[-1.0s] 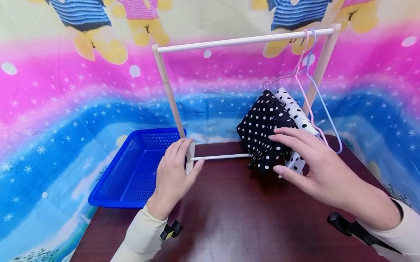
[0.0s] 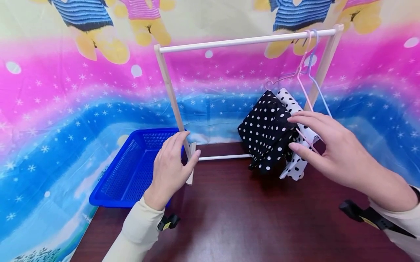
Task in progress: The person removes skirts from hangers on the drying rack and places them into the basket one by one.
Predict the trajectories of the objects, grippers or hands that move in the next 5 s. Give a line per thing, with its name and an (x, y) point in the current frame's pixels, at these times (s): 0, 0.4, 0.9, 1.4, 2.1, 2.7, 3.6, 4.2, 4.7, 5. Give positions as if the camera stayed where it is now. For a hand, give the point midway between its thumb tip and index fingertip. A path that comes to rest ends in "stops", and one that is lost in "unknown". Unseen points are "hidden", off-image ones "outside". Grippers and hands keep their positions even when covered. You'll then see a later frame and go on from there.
black polka-dot skirt: (267, 130) (267, 130) (267, 130) (267, 130) (265, 130) (259, 132) (250, 132) (248, 131) (245, 130) (243, 130)
pink wire hanger: (300, 80) (300, 80) (300, 80) (299, 81) (299, 81) (289, 81) (276, 83) (272, 82) (267, 82) (264, 83)
left hand: (197, 141) (200, 137) (208, 134) (213, 130) (217, 135) (220, 142) (219, 144) (217, 145) (219, 147) (221, 149)
right hand: (292, 134) (296, 124) (303, 112) (303, 102) (307, 106) (300, 104) (287, 100) (284, 99) (280, 101) (276, 102)

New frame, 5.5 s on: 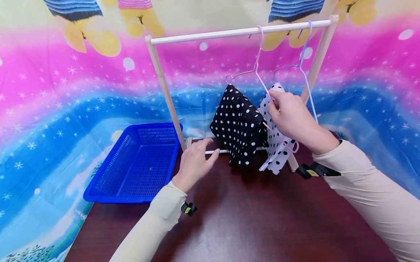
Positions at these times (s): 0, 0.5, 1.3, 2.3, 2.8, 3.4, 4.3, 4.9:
black polka-dot skirt: (236, 124) (234, 124) (225, 124) (221, 123) stops
pink wire hanger: (258, 76) (254, 76) (245, 76) (240, 77) stops
left hand: (218, 145) (218, 146) (216, 148) (210, 146) (209, 146) (214, 148) (217, 149) (218, 147)
right hand: (271, 104) (264, 96) (256, 97) (250, 99) stops

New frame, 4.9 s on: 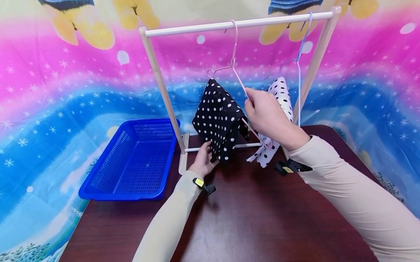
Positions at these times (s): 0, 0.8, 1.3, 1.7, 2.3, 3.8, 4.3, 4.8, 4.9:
pink wire hanger: (236, 72) (239, 71) (240, 71) (241, 72) (242, 71) (242, 71) (244, 71) stops
left hand: (216, 144) (210, 140) (204, 137) (202, 133) (196, 127) (204, 126) (203, 127) (202, 130) (202, 131)
right hand: (246, 95) (250, 94) (252, 91) (253, 91) (254, 90) (256, 91) (259, 89) stops

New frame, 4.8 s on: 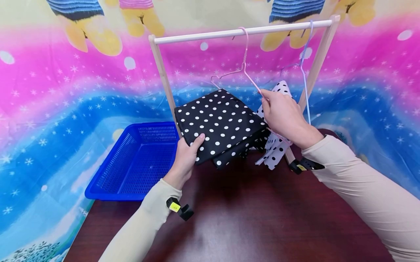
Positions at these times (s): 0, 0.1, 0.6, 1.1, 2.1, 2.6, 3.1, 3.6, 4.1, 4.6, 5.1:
black polka-dot skirt: (219, 126) (220, 126) (219, 127) (218, 128) (215, 128) (213, 127) (213, 127) (212, 128) stops
left hand: (205, 133) (205, 134) (203, 135) (201, 137) (196, 139) (193, 140) (191, 141) (190, 141) (188, 142) (186, 143) (186, 145)
right hand: (262, 92) (263, 92) (264, 93) (264, 93) (265, 94) (266, 92) (267, 92) (268, 92) stops

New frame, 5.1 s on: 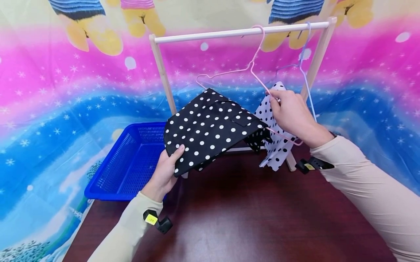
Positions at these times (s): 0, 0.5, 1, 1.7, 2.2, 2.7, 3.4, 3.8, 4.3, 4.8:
black polka-dot skirt: (210, 129) (209, 130) (209, 132) (208, 136) (208, 137) (207, 136) (205, 135) (205, 135) (205, 137) (206, 139)
left hand: (185, 144) (185, 148) (187, 153) (190, 160) (188, 160) (183, 159) (176, 155) (175, 156) (178, 163) (180, 167)

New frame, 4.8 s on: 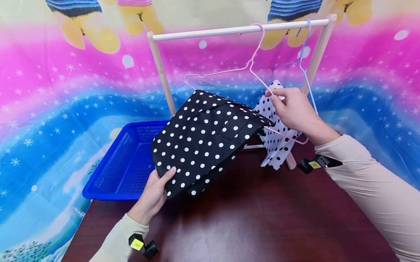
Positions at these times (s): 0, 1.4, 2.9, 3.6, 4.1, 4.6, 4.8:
left hand: (177, 166) (172, 164) (157, 161) (163, 171) (163, 174) (154, 169) (154, 169)

